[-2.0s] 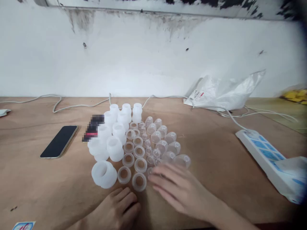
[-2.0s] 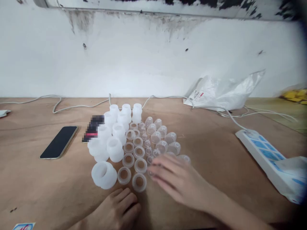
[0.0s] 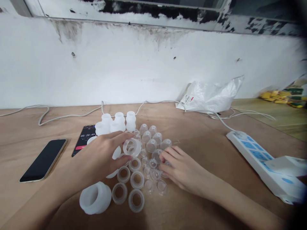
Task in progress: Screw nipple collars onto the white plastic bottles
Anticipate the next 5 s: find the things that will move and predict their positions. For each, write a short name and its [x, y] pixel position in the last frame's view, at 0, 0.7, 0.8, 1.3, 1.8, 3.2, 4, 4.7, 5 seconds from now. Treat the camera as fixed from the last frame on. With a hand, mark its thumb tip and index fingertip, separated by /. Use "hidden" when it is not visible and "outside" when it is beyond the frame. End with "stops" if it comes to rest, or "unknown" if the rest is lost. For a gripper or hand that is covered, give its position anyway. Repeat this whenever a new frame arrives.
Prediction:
translucent screw collar: [132, 148] [131, 142] [133, 140] [129, 131] [128, 131] [131, 139] [132, 142] [129, 140] [129, 140]
clear silicone nipple: [157, 157] [156, 152] [154, 148] [141, 139] [134, 135] [134, 140] [137, 142] stops
left hand: [127, 150]/[134, 136] [133, 151]/[133, 133] [134, 146]/[135, 132] [130, 134]/[134, 124] [134, 137]/[135, 123] [134, 138]/[136, 132] [141, 150]/[140, 134] [135, 148]/[137, 134] [137, 147]/[138, 133]
right hand: [163, 170]/[165, 171] [160, 143]/[166, 149] [154, 132]/[159, 141] [136, 128]/[138, 131] [135, 141]/[135, 128] [137, 136]/[133, 144] [140, 146]/[143, 149] [142, 143]/[147, 149] [139, 140]/[144, 148]

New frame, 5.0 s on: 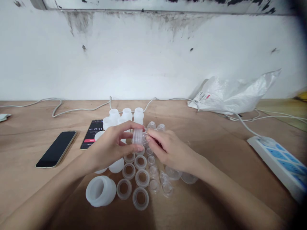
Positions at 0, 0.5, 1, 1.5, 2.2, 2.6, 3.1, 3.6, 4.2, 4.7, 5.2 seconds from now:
translucent screw collar: [138, 138] [137, 136] [138, 137] [138, 135] [137, 129] [145, 143] [142, 137] [139, 146] [140, 143] [146, 140] [149, 135]
clear silicone nipple: [145, 139] [144, 137] [145, 138] [146, 136] [138, 130] [146, 144] [142, 137] [140, 143] [143, 139] [151, 135] [156, 132]
white plastic bottle: [101, 191] [101, 191] [101, 191] [101, 191] [101, 191] [101, 191] [101, 191] [101, 191] [101, 191] [101, 191] [120, 167]
left hand: [146, 146]/[146, 131] [146, 146]/[146, 128] [146, 148]/[146, 128] [144, 147]/[144, 126] [137, 134]/[142, 117] [141, 149]/[150, 128] [137, 131]/[140, 122] [140, 139]/[141, 138] [137, 144]/[142, 141] [102, 202]/[92, 175] unknown
right hand: [147, 138]/[152, 147] [142, 136]/[149, 145] [144, 140]/[152, 148] [145, 140]/[154, 146] [146, 135]/[143, 125] [155, 145]/[151, 146] [155, 137]/[147, 140] [145, 140]/[142, 132] [138, 142]/[139, 133] [145, 148]/[144, 134] [150, 144]/[151, 130]

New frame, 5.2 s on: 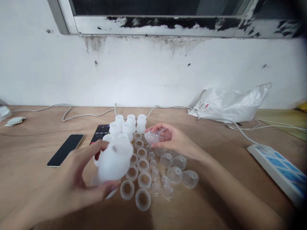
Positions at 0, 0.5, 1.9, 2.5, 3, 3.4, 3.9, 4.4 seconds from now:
translucent screw collar: [152, 137] [162, 136] [154, 138] [154, 138] [151, 134] [151, 137] [152, 135] [152, 140]
clear silicone nipple: [157, 135] [169, 132] [162, 138] [161, 139] [158, 133] [159, 137] [160, 136] [159, 140]
white plastic bottle: [126, 165] [142, 145] [138, 140] [137, 140] [134, 136] [135, 139] [137, 137] [136, 140]
right hand: [152, 145]/[153, 134] [165, 147]/[163, 128] [159, 126]/[158, 152] [153, 140]/[151, 138] [159, 133]/[149, 132] [151, 145]/[149, 132] [151, 143]/[150, 130] [150, 149]/[150, 134]

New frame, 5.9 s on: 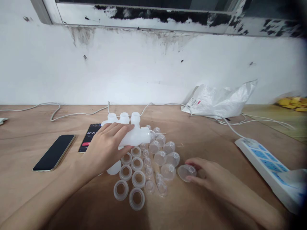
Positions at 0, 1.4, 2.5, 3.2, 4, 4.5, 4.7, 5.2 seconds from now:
translucent screw collar: [146, 135] [136, 126] [145, 121] [184, 117] [180, 118] [178, 118] stops
clear silicone nipple: [154, 135] [144, 125] [154, 118] [187, 112] [184, 113] [180, 113] stops
white plastic bottle: [130, 137] [120, 134] [125, 131] [179, 125] [175, 126] stops
clear dome cap: [187, 172] [145, 124] [155, 118] [188, 111] [184, 112] [181, 112] stops
left hand: [131, 142]/[133, 128] [124, 141]/[122, 127] [127, 141]/[125, 118] [118, 128]/[118, 112] [121, 131]/[120, 119] [118, 130]/[118, 122] [116, 132]/[114, 128] [114, 141]/[113, 136]
right hand: [187, 174]/[184, 169] [145, 135]/[139, 120] [151, 131]/[145, 115] [184, 115]/[186, 114] [179, 115]/[180, 110] [176, 114]/[179, 111] [176, 115]/[179, 111] [175, 115]/[180, 104]

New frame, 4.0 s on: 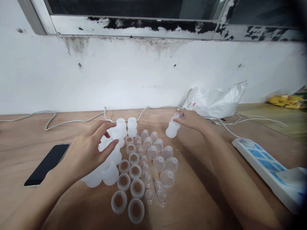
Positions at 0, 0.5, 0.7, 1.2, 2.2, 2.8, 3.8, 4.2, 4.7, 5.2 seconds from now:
translucent screw collar: [136, 210] [136, 210] [136, 210] [136, 210] [136, 211] [129, 185] [127, 134] [129, 135] [129, 139] [129, 140]
clear silicone nipple: [159, 187] [159, 187] [159, 187] [159, 187] [158, 185] [156, 164] [139, 132] [134, 136] [131, 139] [127, 139]
left hand: [116, 140]/[116, 127] [113, 139]/[113, 130] [111, 141]/[110, 137] [109, 151]/[108, 145] [136, 217]/[138, 215] [124, 194]/[130, 191] [122, 132]/[130, 132] [124, 134]/[129, 132] [133, 140]/[134, 136] [133, 137]/[134, 134]
right hand: [175, 119]/[176, 114] [172, 118]/[175, 114] [172, 119]/[175, 115] [171, 119]/[176, 108] [159, 185]/[161, 190] [166, 166]/[159, 166] [147, 135]/[142, 129] [143, 140]/[134, 137] [135, 147]/[128, 142] [137, 141]/[132, 133]

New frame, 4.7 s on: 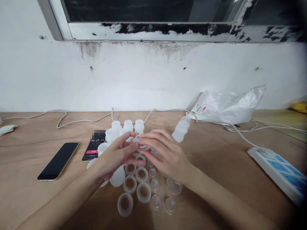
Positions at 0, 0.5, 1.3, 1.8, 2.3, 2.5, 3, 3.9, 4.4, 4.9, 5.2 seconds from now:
translucent screw collar: [139, 141] [139, 142] [141, 146] [138, 147] [137, 148] [137, 146] [137, 147] [142, 147] [144, 146] [146, 144] [149, 139]
clear silicone nipple: [141, 142] [137, 141] [146, 146] [145, 149] [145, 150] [145, 148] [145, 149] [143, 146] [145, 145] [148, 143] [151, 139]
white plastic bottle: [117, 175] [117, 175] [117, 175] [117, 175] [117, 175] [117, 175] [117, 175] [117, 175] [116, 172] [116, 169] [131, 160]
left hand: [144, 143]/[144, 138] [144, 140]/[144, 136] [146, 156]/[148, 141] [143, 155]/[145, 140] [140, 159]/[144, 144] [140, 156]/[143, 140] [140, 156]/[142, 137] [110, 170]/[116, 150] [111, 170]/[116, 159] [109, 170]/[113, 158] [123, 158]/[128, 141]
right hand: [145, 150]/[139, 144] [147, 144]/[142, 136] [147, 149]/[157, 160] [150, 151]/[160, 163] [153, 151]/[166, 162] [152, 152]/[162, 161] [151, 154]/[159, 161] [148, 157]/[139, 136] [149, 157]/[140, 137] [152, 154]/[144, 136] [154, 150]/[147, 131]

